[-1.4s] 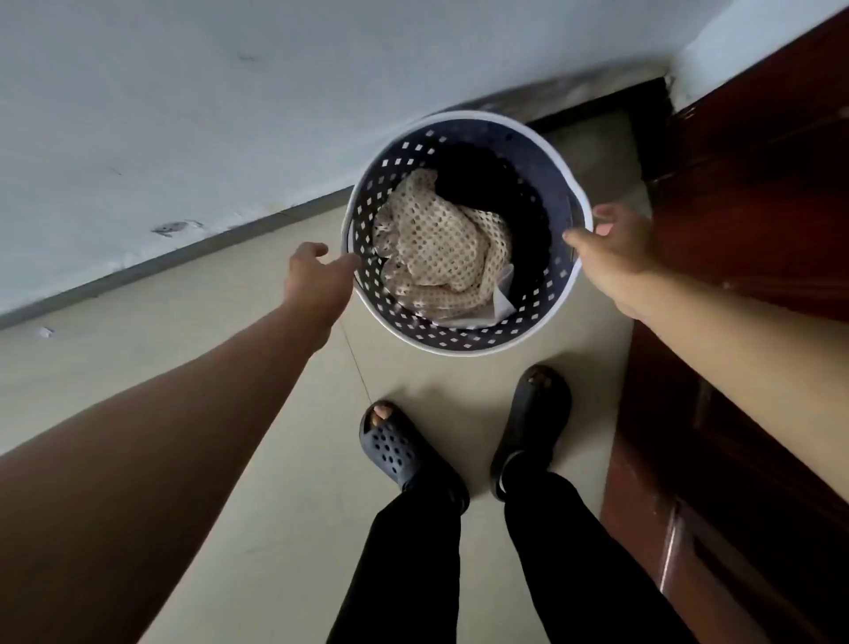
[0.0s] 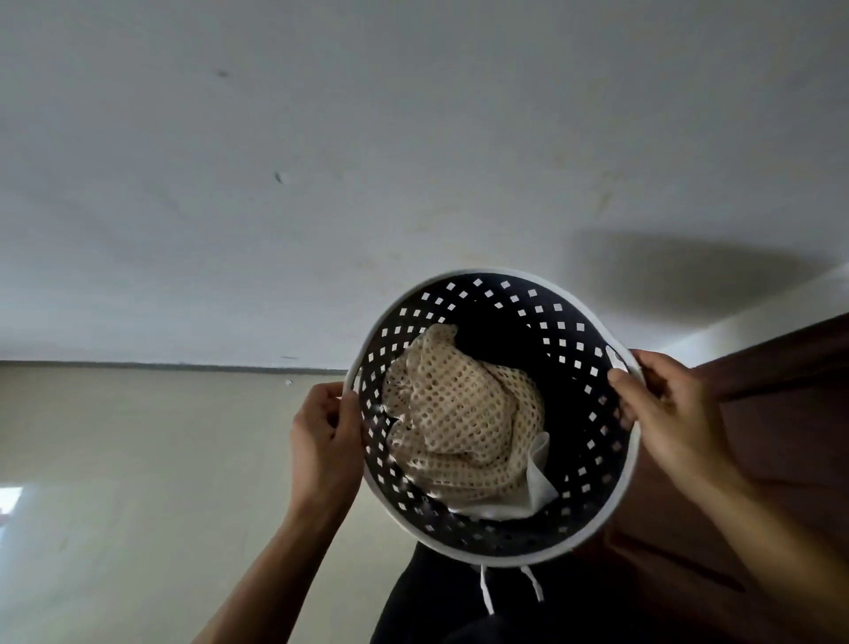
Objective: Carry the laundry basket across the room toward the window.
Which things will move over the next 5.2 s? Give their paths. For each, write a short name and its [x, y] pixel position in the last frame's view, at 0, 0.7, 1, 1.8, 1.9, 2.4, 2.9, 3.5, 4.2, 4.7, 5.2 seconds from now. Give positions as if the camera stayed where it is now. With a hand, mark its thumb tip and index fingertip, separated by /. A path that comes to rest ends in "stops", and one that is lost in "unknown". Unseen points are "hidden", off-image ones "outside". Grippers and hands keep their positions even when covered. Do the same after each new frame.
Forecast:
dark perforated laundry basket with white rim, holding clothes: [492, 417] [272, 398] [118, 490] outside outside outside outside outside outside outside outside
left hand: [353, 385]/[364, 394] [90, 508]/[112, 496] outside outside outside outside outside outside outside outside unknown
right hand: [613, 372]/[605, 364] [338, 272]/[321, 274] [142, 321]/[130, 333] outside outside outside outside outside outside outside outside

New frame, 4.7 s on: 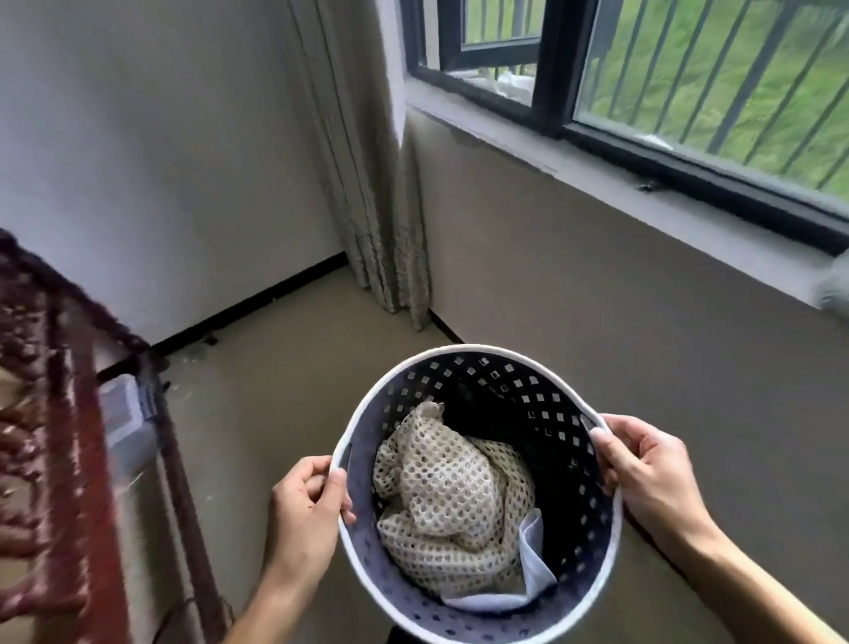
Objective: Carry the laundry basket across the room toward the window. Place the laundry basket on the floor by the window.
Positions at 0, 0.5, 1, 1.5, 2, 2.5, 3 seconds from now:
dark perforated laundry basket with white rim, holding clothes: [478, 494] [372, 300] [324, 201] [270, 179] [261, 191] [282, 249] [291, 275]
left hand: [337, 470]/[348, 469] [273, 300]/[283, 297] [250, 209]/[257, 214] [212, 194]/[216, 189] [220, 199]/[224, 204] [254, 264]/[253, 260] [266, 287]/[264, 285]
right hand: [592, 431]/[578, 426] [446, 258]/[435, 257] [371, 172]/[364, 171] [308, 153]/[310, 158] [299, 182]/[292, 178] [311, 239]/[306, 236] [319, 264]/[319, 266]

